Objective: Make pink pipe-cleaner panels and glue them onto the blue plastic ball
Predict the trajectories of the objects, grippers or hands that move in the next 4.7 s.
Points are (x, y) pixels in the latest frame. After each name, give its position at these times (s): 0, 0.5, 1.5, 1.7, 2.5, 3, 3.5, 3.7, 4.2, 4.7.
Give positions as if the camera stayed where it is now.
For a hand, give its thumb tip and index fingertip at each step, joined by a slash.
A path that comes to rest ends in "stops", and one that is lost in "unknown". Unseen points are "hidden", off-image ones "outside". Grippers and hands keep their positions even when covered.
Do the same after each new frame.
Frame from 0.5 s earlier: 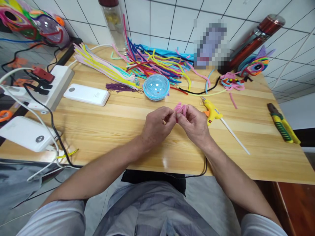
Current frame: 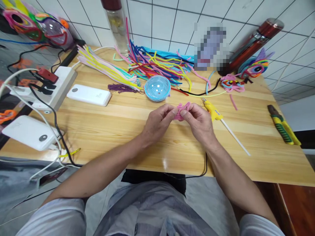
pink pipe-cleaner triangle panel with open tip: (182, 113) (180, 114) (173, 112) (176, 115) (176, 111) (179, 107) stops
yellow hot glue gun: (212, 110) (212, 110) (212, 110) (212, 110) (212, 110) (212, 110) (207, 108) (217, 104) (229, 93) (210, 96)
left hand: (178, 109)/(178, 115) (180, 110)/(175, 118) (178, 107)/(171, 113) (181, 110)/(173, 114) (181, 114)/(173, 112) (185, 106)/(178, 109) (178, 108)/(178, 108) (177, 108)/(177, 109) (177, 107)/(179, 109) (175, 107)/(180, 106)
right hand: (180, 110)/(181, 115) (180, 111)/(181, 110) (219, 95)/(211, 100) (226, 97)/(222, 98) (212, 98)/(208, 96) (217, 112)/(218, 126) (208, 113)/(212, 122) (216, 111)/(219, 120) (232, 106)/(224, 107) (206, 112)/(203, 109)

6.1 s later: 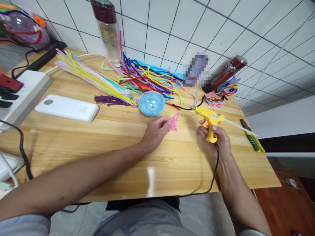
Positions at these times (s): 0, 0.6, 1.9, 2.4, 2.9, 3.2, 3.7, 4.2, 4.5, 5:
yellow hot glue gun: (211, 119) (202, 133) (195, 133) stops
right hand: (209, 125)/(202, 123) (195, 140)/(191, 135) (190, 140)/(191, 142) stops

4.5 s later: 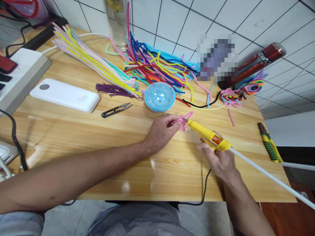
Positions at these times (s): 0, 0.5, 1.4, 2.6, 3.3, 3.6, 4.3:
yellow hot glue gun: (209, 136) (209, 136) (210, 136) (209, 136) (212, 135) (230, 127) (210, 131)
right hand: (201, 142)/(201, 145) (201, 142)/(201, 145) (201, 143)/(201, 145) (200, 143)/(201, 145) (201, 143)/(201, 145) (226, 134)/(213, 131) (209, 138)/(207, 140)

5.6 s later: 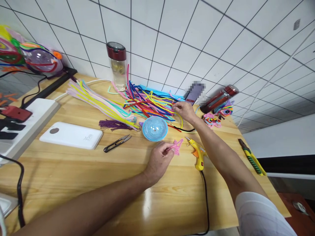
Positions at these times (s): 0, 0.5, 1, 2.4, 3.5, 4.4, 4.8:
pink pipe-cleaner triangle panel with open tip: (176, 147) (177, 147) (177, 147) (159, 96) (154, 95) (149, 89) (147, 89)
left hand: (173, 150)/(176, 149) (173, 150)/(177, 149) (174, 150)/(177, 150) (159, 96)/(157, 96) (157, 95)/(153, 94) (150, 90)/(147, 90) (149, 90)/(146, 90)
right hand: (175, 108)/(172, 109) (175, 111)/(174, 112) (170, 110)/(169, 111) (168, 107)/(165, 108) (203, 123)/(202, 124) (156, 110)/(157, 112) (171, 98)/(175, 101)

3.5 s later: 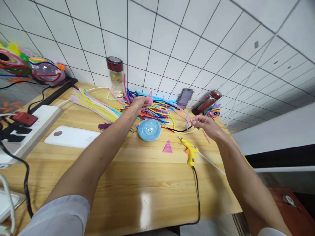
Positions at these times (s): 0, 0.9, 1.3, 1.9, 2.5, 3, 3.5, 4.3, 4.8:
pink pipe-cleaner triangle panel with open tip: (149, 100) (144, 95) (142, 95) (142, 96) (143, 96) (195, 111) (206, 120) (206, 117) (210, 123)
long pink pipe cleaner: hidden hidden (164, 106) (193, 97) (200, 96) (187, 108) (201, 127) (207, 142) (209, 139)
left hand: (151, 100)/(148, 99) (145, 95)/(142, 96) (144, 96)/(141, 96) (142, 97)/(140, 97) (143, 97)/(140, 96) (196, 112)/(192, 111) (204, 119)/(201, 119) (202, 116)/(202, 116) (210, 122)/(205, 121)
right hand: (191, 123)/(192, 124) (151, 113)/(152, 115) (164, 102)/(168, 105) (188, 98)/(190, 102) (194, 98)/(196, 103) (192, 115)/(195, 122) (198, 143)/(198, 150) (211, 183)/(206, 176) (208, 170)/(210, 167)

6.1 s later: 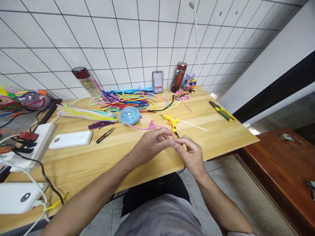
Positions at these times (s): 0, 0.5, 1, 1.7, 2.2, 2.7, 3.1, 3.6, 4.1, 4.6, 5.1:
long pink pipe cleaner: (157, 128) (148, 128) (150, 137) (153, 137) (163, 124) (153, 123) (157, 124) (144, 127) (162, 91) (148, 99) (198, 93)
left hand: (173, 140)/(172, 139) (167, 148)/(167, 153) (171, 150)/(171, 159) (164, 154)/(163, 155) (162, 153)/(162, 156) (164, 155)/(162, 158) (164, 154)/(163, 157) (170, 145)/(169, 148) (155, 116)/(153, 122) (156, 116)/(156, 119) (171, 134)/(163, 139)
right hand: (173, 142)/(172, 143) (167, 150)/(166, 151) (175, 154)/(174, 156) (167, 151)/(162, 152) (166, 152)/(163, 152) (169, 153)/(162, 154) (168, 151)/(166, 153) (173, 143)/(172, 146) (155, 115)/(157, 117) (157, 109)/(160, 111) (201, 102)/(201, 103)

